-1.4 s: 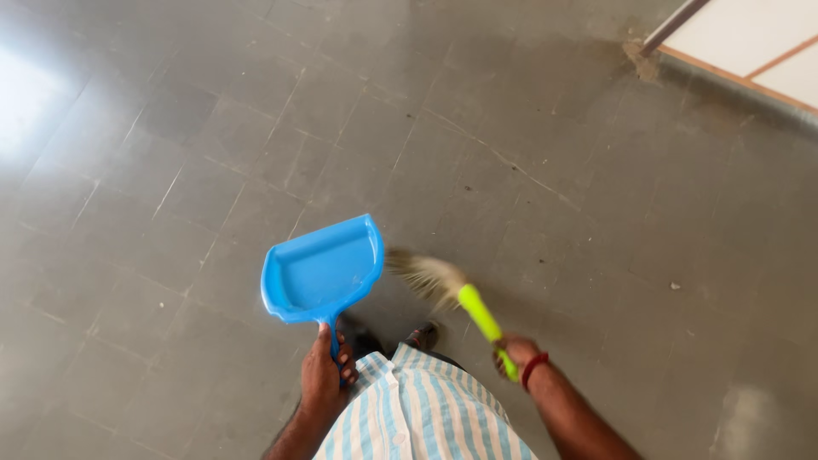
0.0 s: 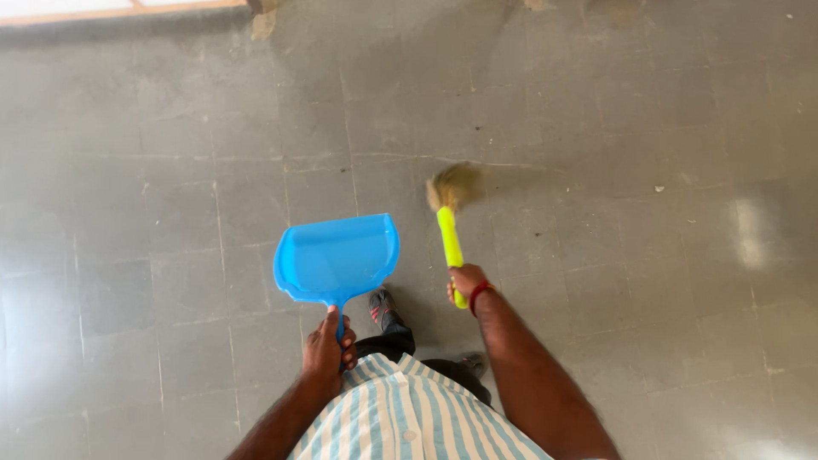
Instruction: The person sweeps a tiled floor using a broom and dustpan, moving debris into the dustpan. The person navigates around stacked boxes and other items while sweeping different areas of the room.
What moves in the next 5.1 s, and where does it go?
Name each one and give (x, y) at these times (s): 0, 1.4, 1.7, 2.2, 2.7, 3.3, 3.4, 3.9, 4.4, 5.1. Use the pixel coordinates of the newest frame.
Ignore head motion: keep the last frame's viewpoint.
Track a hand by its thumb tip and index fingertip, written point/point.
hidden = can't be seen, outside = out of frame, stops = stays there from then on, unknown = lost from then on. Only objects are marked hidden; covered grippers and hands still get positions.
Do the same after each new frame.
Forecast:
blue plastic dustpan: (337, 263) (509, 219) (544, 210) (606, 193) (666, 128) (706, 94) (704, 86) (733, 75) (759, 105) (699, 160)
grass broom with lime green handle: (446, 217) (675, 276) (702, 333) (678, 194) (754, 284) (723, 151) (773, 173) outside (803, 141) outside
small white scrap of debris: (660, 189) (660, 189) (660, 189) (660, 189) (660, 189) (660, 189) (660, 189) (660, 189) (585, 84) (553, 37)
left hand: (334, 300)/(350, 321) (494, 255)/(498, 280) (530, 247)/(534, 272) (589, 225)/(586, 251) (642, 152)/(642, 176) (683, 113)/(679, 136) (682, 108)/(678, 131) (715, 106)/(714, 128) (748, 138)/(748, 161) (710, 201)/(719, 220)
right hand: (435, 253)/(436, 267) (637, 373)/(658, 366) (663, 354)/(655, 368) (668, 267)/(670, 264) (709, 301)/(703, 315) (717, 234)/(733, 227) (741, 252)/(761, 250) (809, 280)/(807, 282) outside outside

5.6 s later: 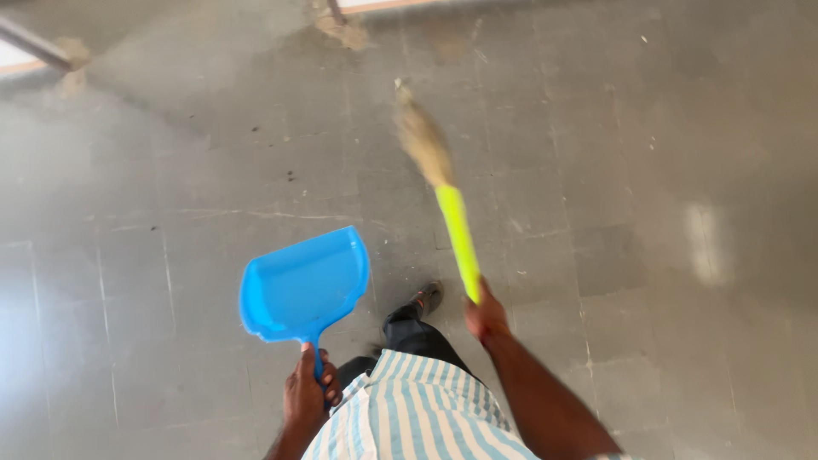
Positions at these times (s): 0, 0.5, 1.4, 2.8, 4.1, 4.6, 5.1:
blue plastic dustpan: (305, 289) (287, 368) (323, 395) (382, 148) (367, 145) (394, 175) (402, 180)
grass broom with lime green handle: (447, 194) (487, 352) (565, 365) (464, 101) (408, 37) (304, 76) (370, 104)
left hand: (305, 344)/(327, 358) (293, 424)/(315, 433) (333, 445)/(355, 453) (393, 188)/(411, 203) (404, 152)/(426, 144) (430, 167)/(445, 153) (441, 166)/(454, 152)
right hand: (457, 285)/(480, 257) (480, 413)/(476, 407) (542, 397)/(545, 404) (525, 164)/(528, 133) (457, 39)/(457, 47) (418, 45)/(396, 49) (409, 73)/(408, 81)

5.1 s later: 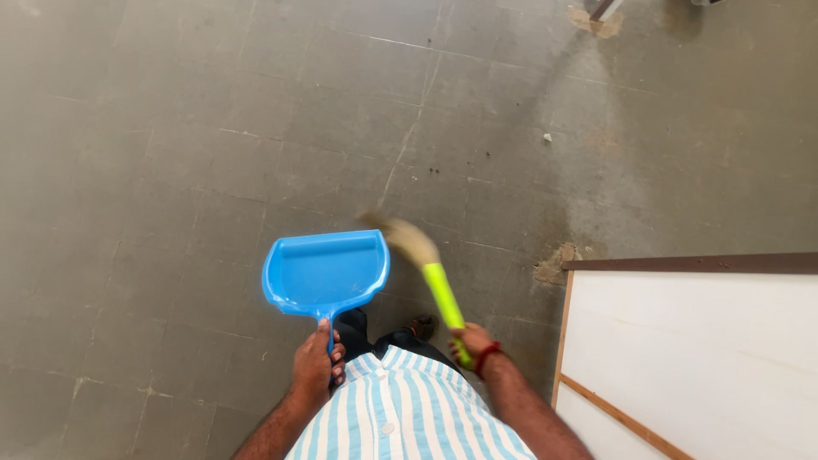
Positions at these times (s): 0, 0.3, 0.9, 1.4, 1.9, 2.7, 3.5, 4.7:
blue plastic dustpan: (326, 276) (324, 268) (326, 254) (294, 235) (269, 245) (261, 267) (254, 239) (203, 141)
grass broom with lime green handle: (432, 271) (542, 253) (376, 281) (524, 219) (334, 259) (491, 201) (370, 205) (354, 94)
left hand: (323, 320)/(335, 339) (323, 313)/(337, 332) (325, 294)/(338, 312) (292, 276)/(306, 294) (274, 284)/(291, 299) (271, 308)/(290, 322) (269, 276)/(288, 287) (213, 172)/(233, 186)
right hand: (446, 322)/(444, 318) (509, 299)/(513, 307) (400, 312)/(400, 305) (507, 278)/(510, 283) (362, 296)/(368, 291) (474, 250)/(485, 245) (399, 250)/(400, 241) (366, 138)/(367, 134)

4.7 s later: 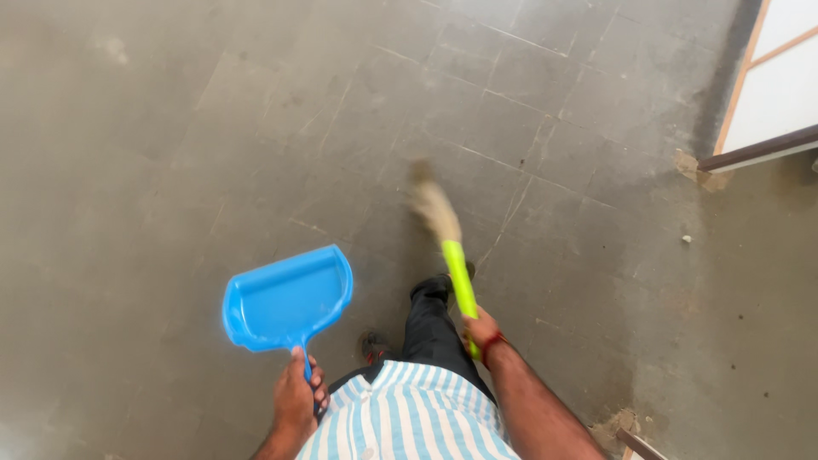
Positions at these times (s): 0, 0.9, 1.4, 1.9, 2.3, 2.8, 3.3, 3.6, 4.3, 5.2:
blue plastic dustpan: (289, 302) (418, 147) (458, 66) outside outside outside outside outside (783, 28) outside
grass broom with lime green handle: (451, 248) (516, 155) (615, 139) (490, 56) (613, 93) outside (741, 100) (708, 66) (767, 224) outside
left hand: (296, 345)/(313, 359) (404, 189)/(412, 214) (446, 96)/(450, 119) (440, 14)/(439, 40) (440, 7)/(439, 31) outside outside/(578, 10) outside/(633, 9) (747, 14)/(722, 27) outside
right hand: (458, 306)/(457, 294) (508, 216)/(514, 209) (564, 202)/(563, 209) (487, 76)/(495, 77) (578, 108)/(568, 119) (574, 34)/(572, 45) (701, 114)/(691, 121) (682, 93)/(671, 111) (672, 182)/(670, 219) (803, 157)/(772, 184)

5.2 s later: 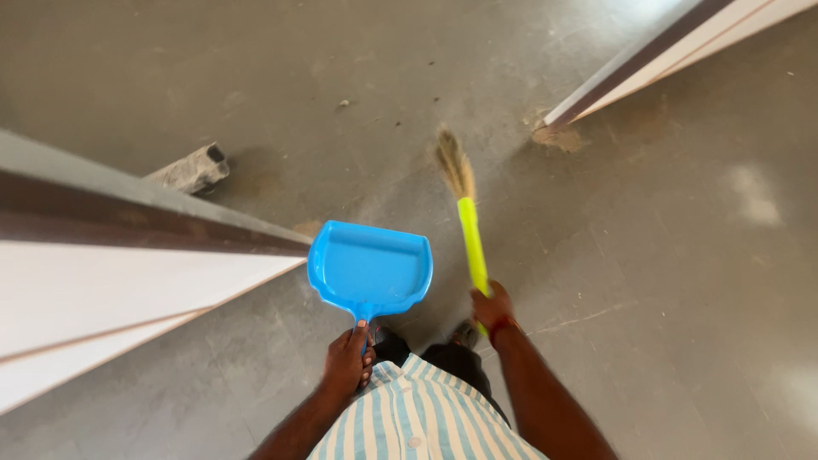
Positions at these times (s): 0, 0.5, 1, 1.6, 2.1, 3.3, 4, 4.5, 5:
blue plastic dustpan: (369, 272) (367, 235) (416, 196) (397, 209) (400, 217) (315, 141) (305, 89) (320, 73) (316, 49)
grass broom with lime green handle: (467, 208) (552, 307) (528, 175) (515, 173) (457, 130) (379, 115) (433, 122) (390, 47) outside
left hand: (364, 316)/(372, 341) (364, 277)/(374, 299) (415, 235)/(425, 257) (415, 243)/(432, 261) (426, 249)/(446, 262) (340, 181)/(361, 200) (322, 122)/(339, 140) (337, 103)/(356, 117) (350, 81)/(370, 88)
right hand: (464, 279)/(479, 268) (532, 334)/(526, 349) (551, 255)/(562, 242) (536, 221)/(537, 224) (533, 196)/(524, 171) (416, 147)/(414, 147) (463, 145)/(467, 151) (458, 106)/(456, 85) (475, 42)/(474, 43)

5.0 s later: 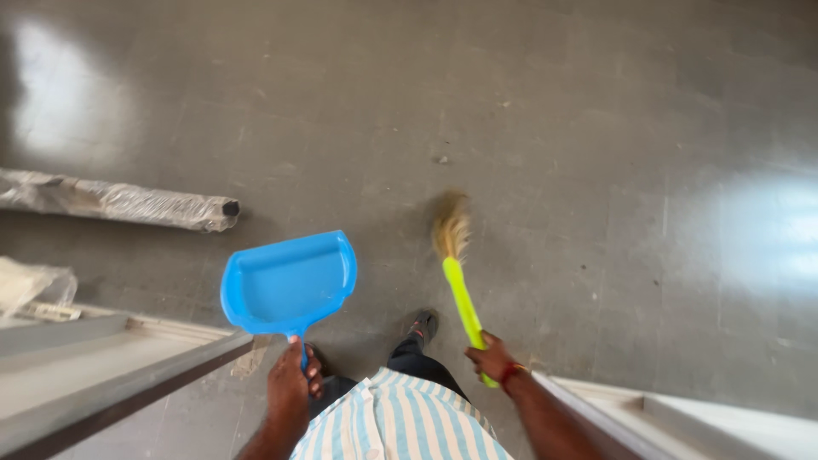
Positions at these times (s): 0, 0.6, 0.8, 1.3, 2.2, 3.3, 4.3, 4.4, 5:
blue plastic dustpan: (290, 286) (281, 271) (253, 259) (157, 232) (80, 167) (1, 21) outside outside outside
grass broom with lime green handle: (452, 267) (356, 253) (370, 200) (163, 164) (160, 132) (104, 2) outside outside outside
left hand: (295, 339)/(310, 355) (301, 320)/(323, 333) (276, 300)/(298, 310) (181, 265)/(208, 273) (111, 194)/(140, 201) (36, 45)/(68, 52) outside outside outside
right hand: (458, 344)/(464, 334) (401, 290)/(403, 275) (389, 254)/(393, 253) (221, 195)/(232, 178) (209, 135)/(220, 126) (149, 20)/(163, 24) outside outside outside

